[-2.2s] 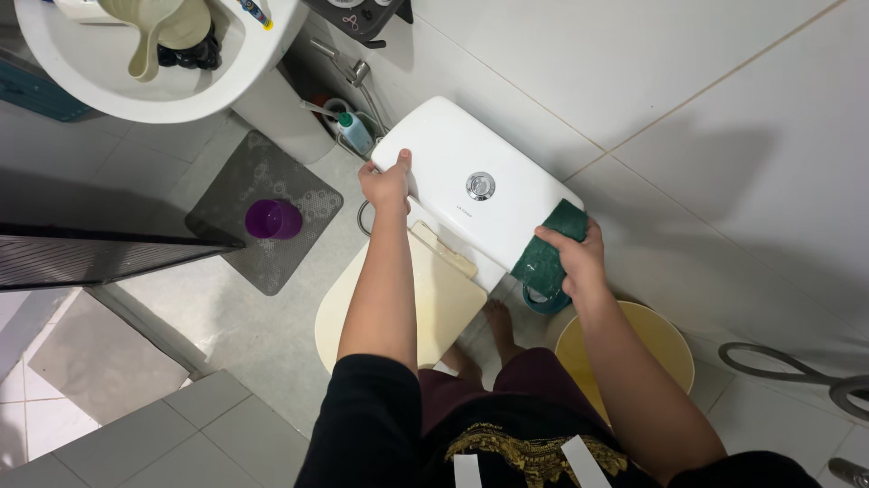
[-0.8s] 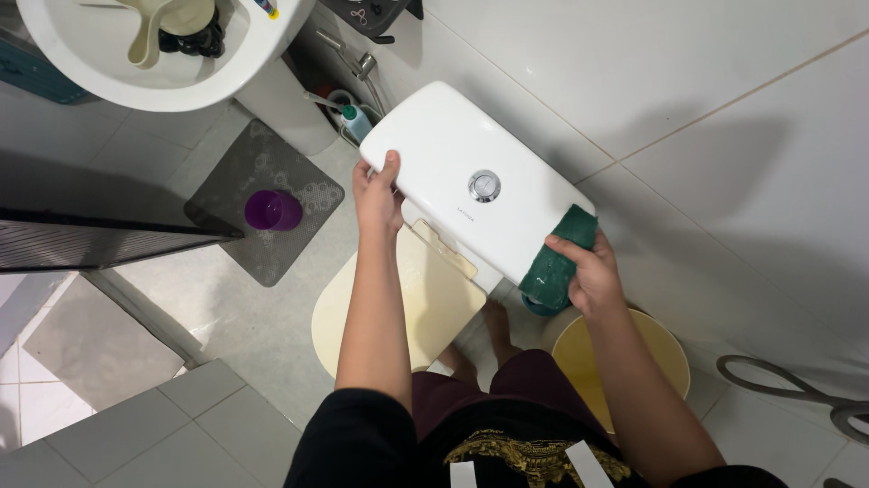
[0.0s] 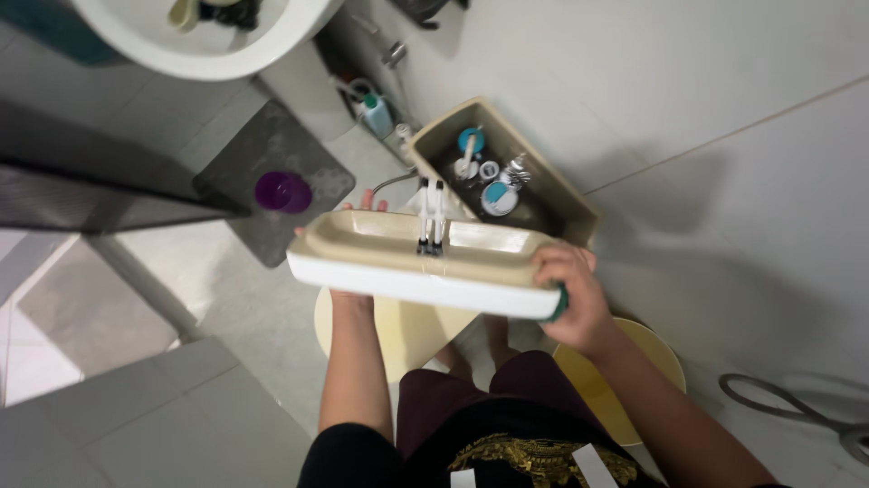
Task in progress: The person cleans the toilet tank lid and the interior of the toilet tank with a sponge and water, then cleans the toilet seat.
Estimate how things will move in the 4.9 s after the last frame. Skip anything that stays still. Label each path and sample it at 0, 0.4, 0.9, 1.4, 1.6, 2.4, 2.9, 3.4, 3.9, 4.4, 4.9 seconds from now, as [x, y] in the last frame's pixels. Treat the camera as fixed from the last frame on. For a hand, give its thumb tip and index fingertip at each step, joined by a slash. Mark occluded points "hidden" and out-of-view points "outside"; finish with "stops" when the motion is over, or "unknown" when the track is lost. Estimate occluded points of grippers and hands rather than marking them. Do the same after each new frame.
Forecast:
white ceramic toilet tank lid: [429, 260] [381, 343] [345, 354] [373, 306] [390, 290] [381, 274] [364, 264] [379, 255] stops
green scouring sponge: [558, 302] [472, 400] [397, 329] [435, 281] [451, 270] [403, 209] [350, 197] [342, 243] [370, 202] [340, 238] [320, 280]
left hand: [296, 231]/[351, 205] [285, 337]/[312, 321] [315, 420]/[331, 394] [358, 368]/[354, 353] [369, 349]/[362, 334] [363, 318]/[356, 316] [369, 299]/[336, 281] [393, 281]/[383, 267] stops
right hand: [525, 307]/[539, 283] [460, 381]/[459, 382] [381, 341]/[371, 302] [420, 263]/[417, 239] [436, 252]/[433, 231] [405, 218]/[398, 195] [361, 196]/[350, 189] [348, 249]/[342, 246] [380, 204]/[369, 199] [344, 238]/[339, 241] [324, 290]/[313, 294]

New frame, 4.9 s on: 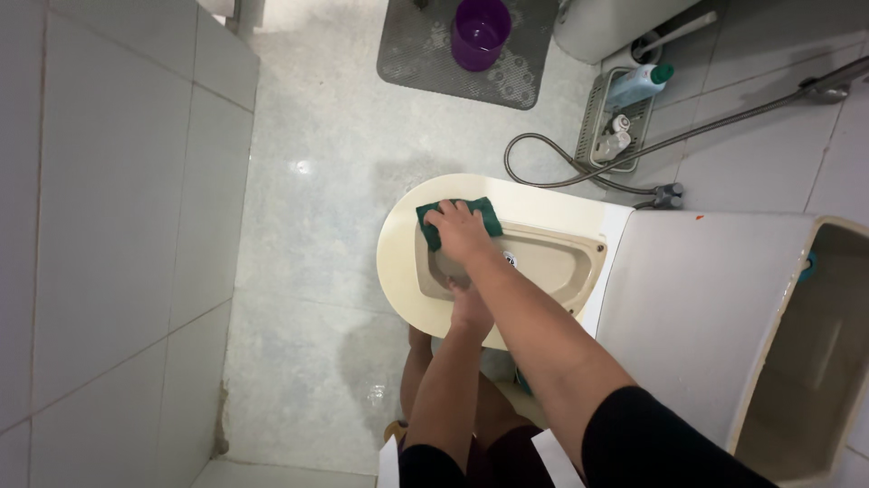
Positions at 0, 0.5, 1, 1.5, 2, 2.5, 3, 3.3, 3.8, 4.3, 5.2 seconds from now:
white ceramic toilet tank lid: [511, 260] [508, 266] [505, 267] [488, 265] [494, 270] [493, 274] [488, 272] [488, 272] [483, 269] [504, 278] [507, 277]
green scouring sponge: [458, 221] [529, 239] [520, 236] [558, 306] [556, 267] [545, 294] [630, 284] [621, 273] [493, 326] [517, 329] [456, 299]
left hand: [496, 303]/[497, 273] [493, 299]/[501, 278] [492, 304]/[500, 279] [481, 308]/[489, 280] [469, 319]/[487, 292] [452, 318]/[455, 302] [448, 317]/[454, 302] [452, 315]/[453, 299] [456, 320]/[458, 304] [438, 283]/[421, 235] [442, 255]/[434, 256]
right hand: [449, 232]/[434, 219] [539, 250]/[530, 233] [527, 248]/[516, 228] [552, 309]/[569, 306] [551, 291]/[553, 264] [513, 314]/[526, 293] [629, 306]/[632, 308] [610, 295]/[610, 285] [484, 332]/[486, 328] [499, 338]/[505, 336] [421, 299]/[432, 289]

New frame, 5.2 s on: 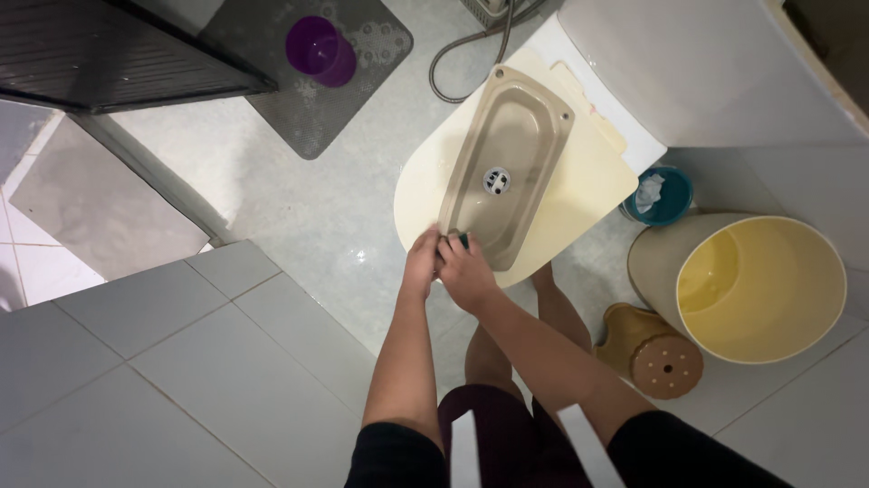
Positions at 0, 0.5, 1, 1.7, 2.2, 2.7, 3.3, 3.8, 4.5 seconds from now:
white ceramic toilet tank lid: [501, 174] [467, 181] [462, 184] [497, 175] [516, 153] [526, 149] [535, 133] stops
green scouring sponge: [462, 240] [501, 264] [530, 258] [537, 228] [585, 218] [823, 55] outside outside hidden
left hand: [428, 227]/[436, 231] [456, 240]/[439, 237] [454, 247]/[438, 246] [460, 223]/[442, 195] [473, 228]/[442, 195] [491, 218]/[450, 186] outside outside outside
right hand: [442, 269]/[439, 255] [511, 283]/[502, 270] [520, 271]/[526, 258] [533, 244]/[537, 227] [615, 229]/[588, 218] [865, 65]/[819, 67] [711, 41]/[668, 103] outside [613, 17]/[583, 31]

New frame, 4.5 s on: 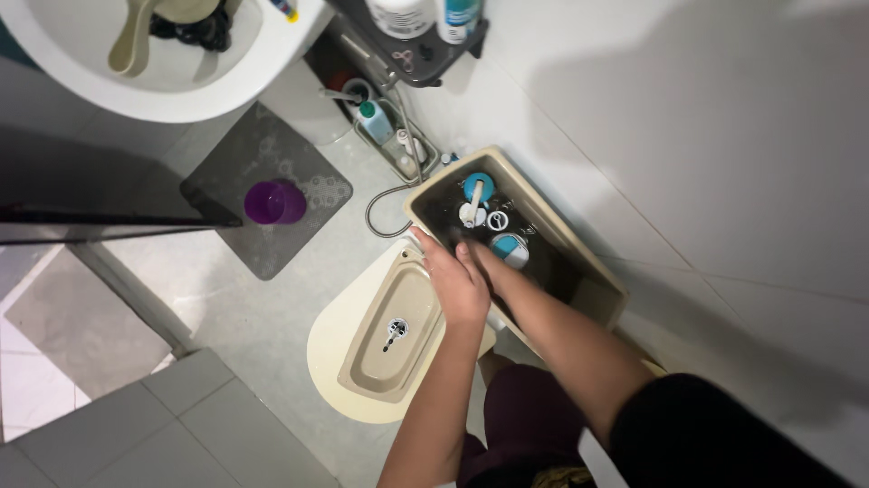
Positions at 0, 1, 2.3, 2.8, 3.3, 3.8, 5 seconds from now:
green scouring sponge: hidden hidden [546, 292] [575, 272] [568, 261] hidden hidden
left hand: [463, 247]/[412, 229] [462, 245]/[413, 229] [480, 246]/[429, 225] [529, 310]/[509, 263] [531, 308]/[508, 268] [532, 304]/[510, 264] [544, 292]/[523, 254]
right hand: [450, 244]/[437, 245] [501, 266]/[489, 275] [576, 316]/[550, 315] [590, 299]/[578, 277] [595, 286]/[576, 253] [563, 264]/[548, 232] [555, 230]/[529, 196]

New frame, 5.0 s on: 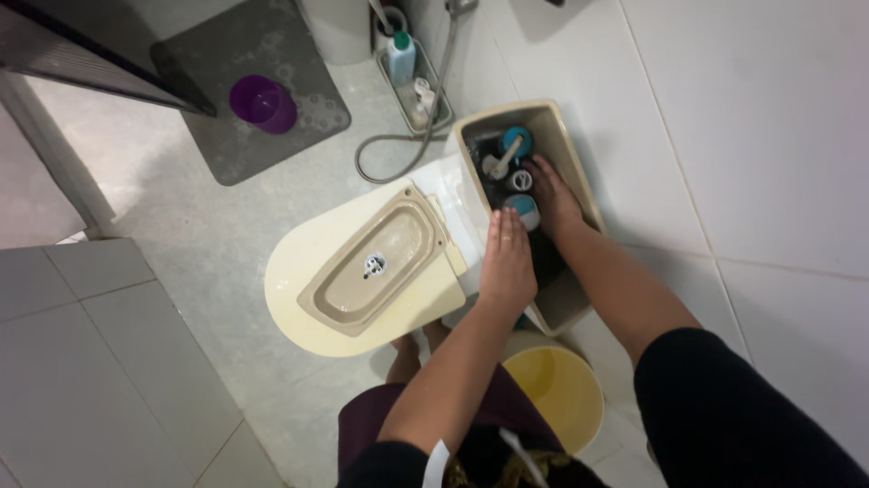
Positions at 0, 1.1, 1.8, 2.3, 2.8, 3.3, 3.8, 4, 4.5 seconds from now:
green scouring sponge: hidden [601, 206] [551, 117] [582, 158] [590, 192] [580, 303] [530, 298] [498, 240] [482, 202]
left hand: [526, 258]/[517, 220] [530, 257]/[529, 216] [537, 260]/[534, 216] [536, 256]/[534, 213] [531, 259]/[531, 216] [534, 259]/[535, 221] [457, 270]/[440, 235] [455, 271]/[437, 236] [454, 265]/[431, 226]
right hand: [539, 218]/[526, 182] [596, 246]/[607, 208] [570, 148]/[569, 110] [584, 188]/[592, 157] [592, 220]/[605, 189] [575, 316]/[596, 295] [522, 323]/[528, 296] [506, 270]/[498, 237] [487, 221]/[483, 199]

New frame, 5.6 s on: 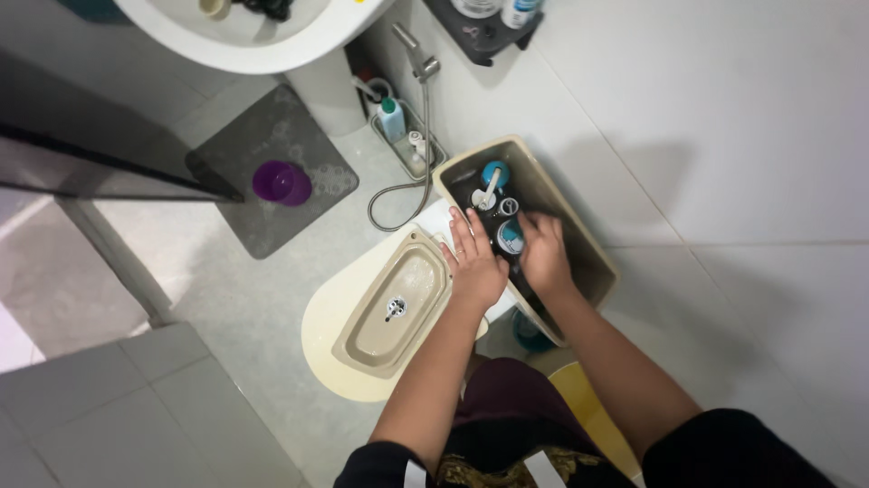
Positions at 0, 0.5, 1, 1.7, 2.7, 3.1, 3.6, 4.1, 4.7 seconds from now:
green scouring sponge: [521, 225] [487, 202] [485, 203] [529, 151] [515, 278] [502, 259] [535, 255] [538, 237] [507, 238]
right hand: [533, 233]/[523, 199] [488, 215]/[477, 197] [490, 219]/[483, 203] [540, 184]/[528, 145] [521, 281]/[506, 263] [505, 267]/[487, 252] [540, 273]/[535, 251] [540, 257]/[536, 235] [515, 260]/[502, 242]

